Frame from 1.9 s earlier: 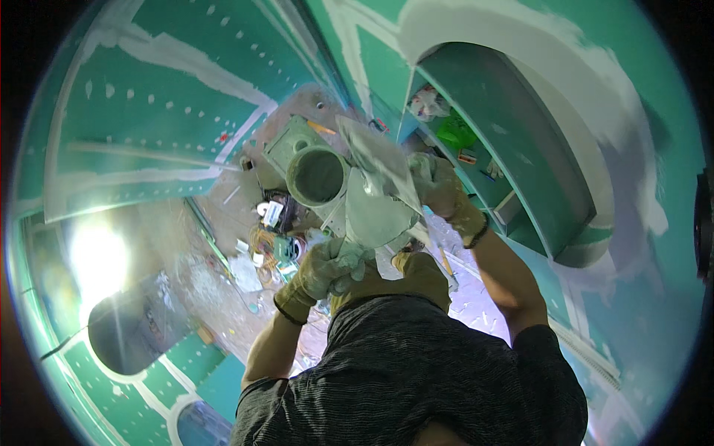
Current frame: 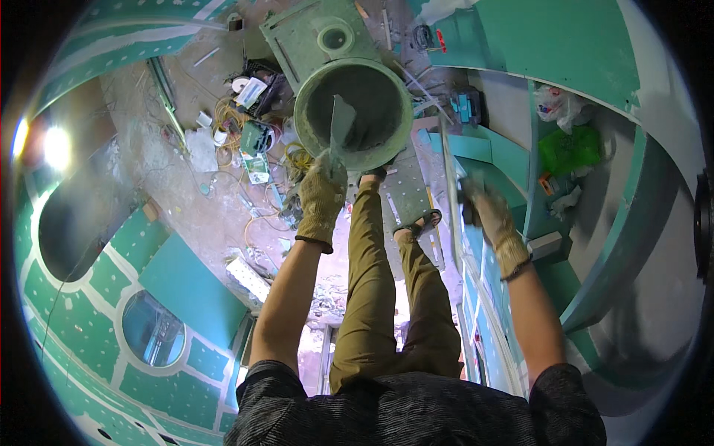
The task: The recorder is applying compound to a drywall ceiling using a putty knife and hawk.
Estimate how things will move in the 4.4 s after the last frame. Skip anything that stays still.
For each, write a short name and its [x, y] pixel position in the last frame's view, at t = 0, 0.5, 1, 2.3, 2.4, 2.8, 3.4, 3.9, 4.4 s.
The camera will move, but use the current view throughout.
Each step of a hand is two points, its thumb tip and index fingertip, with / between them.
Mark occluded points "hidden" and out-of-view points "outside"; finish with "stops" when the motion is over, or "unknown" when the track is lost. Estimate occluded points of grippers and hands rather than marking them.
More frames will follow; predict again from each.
small putty knife: [339, 128] [306, 84] [321, 85] [321, 85] [321, 85] [321, 85] hidden hidden hidden
wide plastering blade (hawk): [452, 195] [353, 69] [406, 90] [406, 90] [406, 90] [406, 90] hidden hidden hidden
perforated white corner bead strip: hidden hidden hidden [555, 253] [555, 288] [546, 386] [531, 395] [541, 371] [524, 335]
left hand: [340, 170]/[333, 160] [291, 117]/[283, 102] [285, 198]/[258, 188] [391, 282]/[390, 260] [479, 302]/[485, 267] [572, 397]/[576, 371] [586, 421]/[593, 399] [632, 344]/[628, 324] [553, 321]/[541, 302]
right hand: [461, 187]/[458, 186] [375, 93]/[379, 75] [455, 133]/[455, 136] [541, 246]/[552, 229] [543, 289]/[556, 266] [532, 390]/[553, 357] [513, 386]/[507, 378] [484, 386]/[480, 378] [473, 367]/[468, 358]

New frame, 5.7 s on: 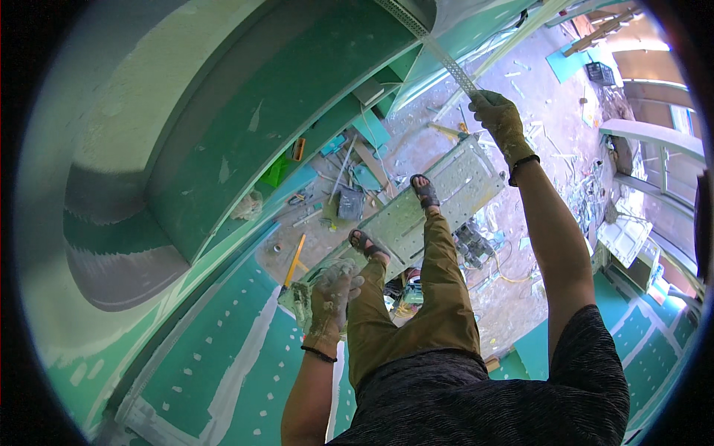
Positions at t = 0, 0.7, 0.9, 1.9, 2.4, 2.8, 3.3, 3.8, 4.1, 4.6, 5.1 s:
perforated white corner bead strip: [437, 50] [443, 55] [435, 49] [414, 33] [418, 221] [427, 264] [496, 220] [527, 233] [541, 239] [532, 257] hidden
short corner bead offcut: hidden hidden hidden hidden hidden hidden [257, 359] [313, 259] [282, 302] [290, 303] [330, 322]
left hand: [347, 271]/[349, 265] [354, 273]/[357, 268] [353, 276]/[357, 273] [354, 290]/[359, 286] [398, 262]/[389, 225] [391, 304]/[395, 280] [374, 303]/[368, 297] [315, 288]/[315, 269] [290, 336]/[292, 301] [291, 325]/[293, 308] [325, 354]/[330, 336]
right hand: [474, 94]/[472, 95] [464, 83]/[470, 91] [445, 62]/[456, 70] [426, 40]/[432, 52] [467, 219]/[467, 210] [457, 267]/[453, 246] [425, 247]/[435, 231] [482, 213]/[476, 195] [559, 199]/[550, 184] [554, 213]/[550, 201] [473, 251]/[462, 222]

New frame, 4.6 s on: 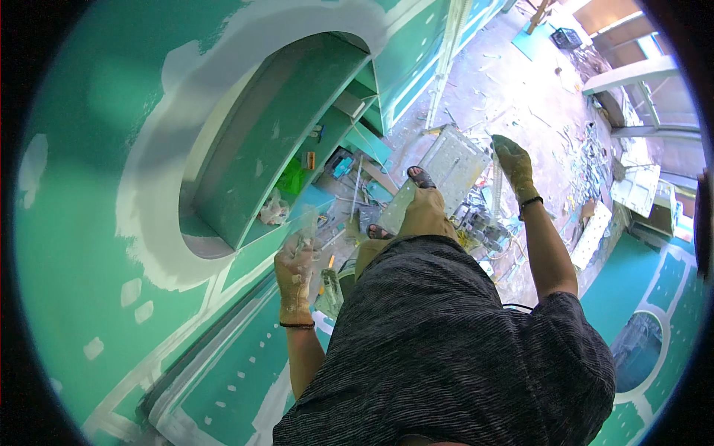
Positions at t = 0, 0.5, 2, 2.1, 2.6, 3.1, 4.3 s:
perforated white corner bead strip: [496, 184] hidden [332, 58] [334, 53] [330, 49] [329, 46] [349, 42]
short corner bead offcut: [307, 226] [327, 212] hidden hidden hidden hidden hidden
left hand: [307, 239]/[310, 234] [327, 237]/[329, 227] [375, 296]/[368, 292] [376, 303]/[371, 300] [380, 302]/[376, 299] [385, 305]/[380, 301] [353, 311]/[355, 303]
right hand: [498, 141]/[494, 136] [407, 157]/[399, 145] [380, 65]/[379, 65] [376, 62]/[376, 61] [368, 56]/[369, 56] [363, 55]/[371, 55] [411, 108]/[412, 114]

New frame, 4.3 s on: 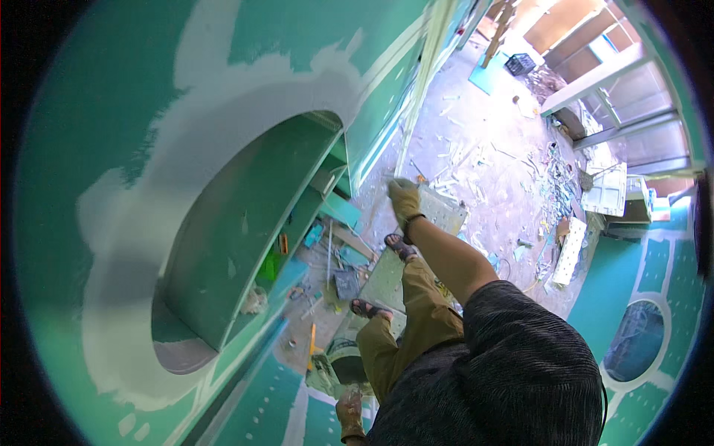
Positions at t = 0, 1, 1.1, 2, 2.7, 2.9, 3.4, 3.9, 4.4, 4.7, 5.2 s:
perforated white corner bead strip: hidden [444, 43] [444, 43] [434, 29] [450, 40] [438, 83] [422, 137] [396, 199] [353, 248] [342, 256] [352, 308]
left hand: [357, 397]/[357, 388] [325, 356]/[323, 351] [329, 353]/[327, 348] [363, 334]/[360, 328] [405, 370]/[399, 366] [406, 259]/[365, 250] [438, 152]/[410, 135] [407, 189]/[367, 177] [359, 265]/[315, 240] [335, 275]/[308, 256] [301, 299]/[278, 272]
right hand: [390, 182]/[389, 187] [464, 55]/[459, 62] [464, 43]/[461, 49] [432, 2]/[436, 9] [450, 23]/[451, 29] [450, 72]/[446, 71] [413, 164]/[416, 157] [400, 220]/[390, 203] [362, 242]/[367, 230] [358, 252]/[351, 241] [335, 284]/[289, 290]

